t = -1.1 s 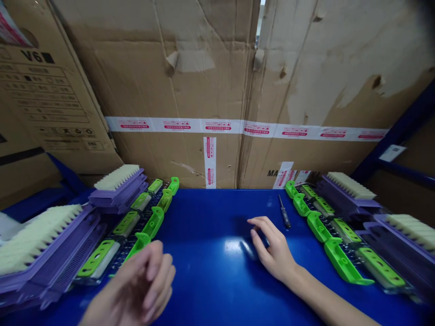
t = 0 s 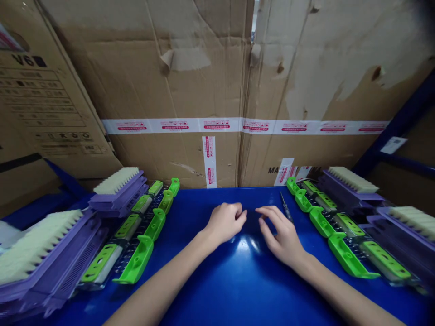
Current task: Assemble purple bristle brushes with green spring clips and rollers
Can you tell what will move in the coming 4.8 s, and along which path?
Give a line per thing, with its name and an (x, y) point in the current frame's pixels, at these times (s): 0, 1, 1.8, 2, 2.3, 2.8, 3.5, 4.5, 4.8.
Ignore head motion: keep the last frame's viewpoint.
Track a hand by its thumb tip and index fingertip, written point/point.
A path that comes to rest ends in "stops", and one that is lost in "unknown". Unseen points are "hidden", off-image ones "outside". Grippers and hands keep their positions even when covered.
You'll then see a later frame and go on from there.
purple brush with white bristles: (351, 183) (349, 179) (244, 200) (239, 206) (242, 206) (226, 208) (227, 203) stops
left hand: (244, 212)/(237, 221) (237, 237)/(230, 246) (231, 223)/(229, 221) (234, 226)/(234, 216) (235, 227)/(235, 213) (242, 238)/(241, 221) (216, 215)/(222, 199) (219, 215)/(222, 200) (219, 215)/(221, 199)
right hand: (262, 221)/(256, 212) (335, 176)/(351, 171) (246, 209)/(245, 188) (241, 215)/(239, 195) (246, 218)/(246, 197) (246, 225)/(239, 207) (246, 216)/(245, 197) (252, 218)/(248, 199) (289, 240)/(282, 220)

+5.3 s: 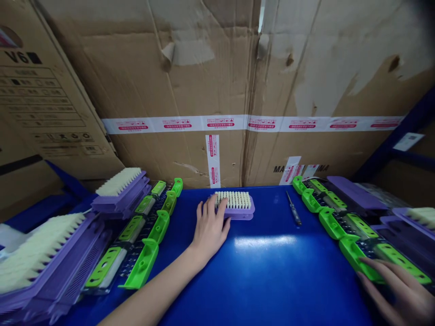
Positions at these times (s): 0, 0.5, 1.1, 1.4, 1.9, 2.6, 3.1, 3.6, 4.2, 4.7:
green plastic clip tray: (352, 259) (340, 256) (257, 230) (253, 218) (254, 216) (253, 208) (251, 211) (253, 209) (252, 214) (250, 214)
left hand: (226, 216)/(226, 199) (225, 217)/(226, 199) (245, 227)/(233, 194) (243, 223)/(229, 193) (232, 213)/(230, 194) (228, 216)/(224, 189) (235, 225)/(228, 189) (241, 221)/(240, 187) (243, 218)/(241, 187) (238, 215)/(242, 197)

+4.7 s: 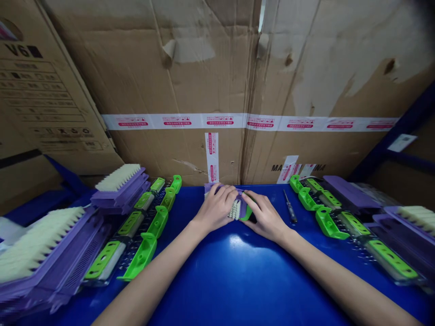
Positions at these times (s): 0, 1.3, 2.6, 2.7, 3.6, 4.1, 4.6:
purple brush with white bristles: (226, 201) (226, 201) (234, 196) (234, 195) (229, 194) (229, 192) (226, 191)
green plastic clip tray: (247, 210) (246, 207) (238, 208) (238, 208) hidden hidden hidden
left hand: (235, 212)/(240, 194) (237, 213)/(241, 194) (238, 208)/(233, 188) (239, 209)/(230, 186) (241, 216)/(241, 199) (224, 203)/(227, 191) (219, 201)/(223, 187)
right hand: (242, 217)/(242, 193) (244, 215)/(245, 193) (246, 212)/(253, 183) (246, 211)/(254, 182) (259, 194)/(260, 183) (250, 206)/(251, 184) (249, 210)/(247, 187)

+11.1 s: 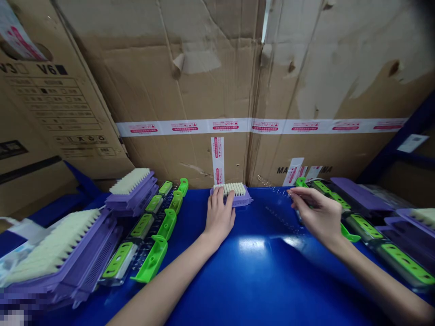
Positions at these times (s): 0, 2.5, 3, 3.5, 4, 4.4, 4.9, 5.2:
green slotted plate: (406, 264) hidden (316, 230) (241, 214) (243, 206) (244, 207) (242, 207) (240, 207)
clear case with white roller: (403, 271) hidden (307, 233) (238, 218) (242, 215) stops
left hand: (231, 207)/(232, 192) (232, 207)/(233, 192) (232, 206)/(233, 191) (225, 203)/(228, 196) (241, 213)/(245, 207) (243, 213)/(244, 211) (240, 208)/(241, 208) (243, 209)/(242, 205)

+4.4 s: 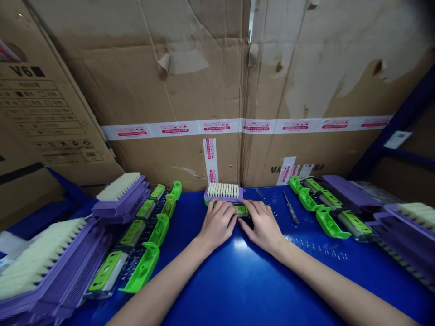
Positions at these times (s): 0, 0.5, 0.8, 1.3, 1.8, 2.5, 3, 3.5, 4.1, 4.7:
green slotted plate: (237, 209) (235, 210) (233, 210) (227, 206) (229, 203) (233, 208) (239, 216) (229, 209) (234, 212) (236, 212)
clear case with white roller: (238, 215) (236, 216) (236, 215) (231, 210) (230, 211) (217, 211) (209, 210) (201, 211) stops
left hand: (236, 215)/(237, 214) (233, 210)/(234, 211) (236, 211)/(235, 207) (230, 207)/(227, 205) (227, 205)/(227, 205) (231, 209)/(228, 214) (236, 214)/(234, 212) (223, 211)/(223, 211) (228, 211)/(229, 210) (234, 211)/(232, 212)
right hand: (242, 217)/(242, 201) (244, 218)/(238, 204) (244, 218)/(238, 204) (251, 212)/(247, 200) (250, 213)/(247, 202) (255, 215)/(245, 202) (257, 219)/(243, 205) (253, 215)/(242, 205) (249, 215)/(244, 206) (246, 217)/(242, 208)

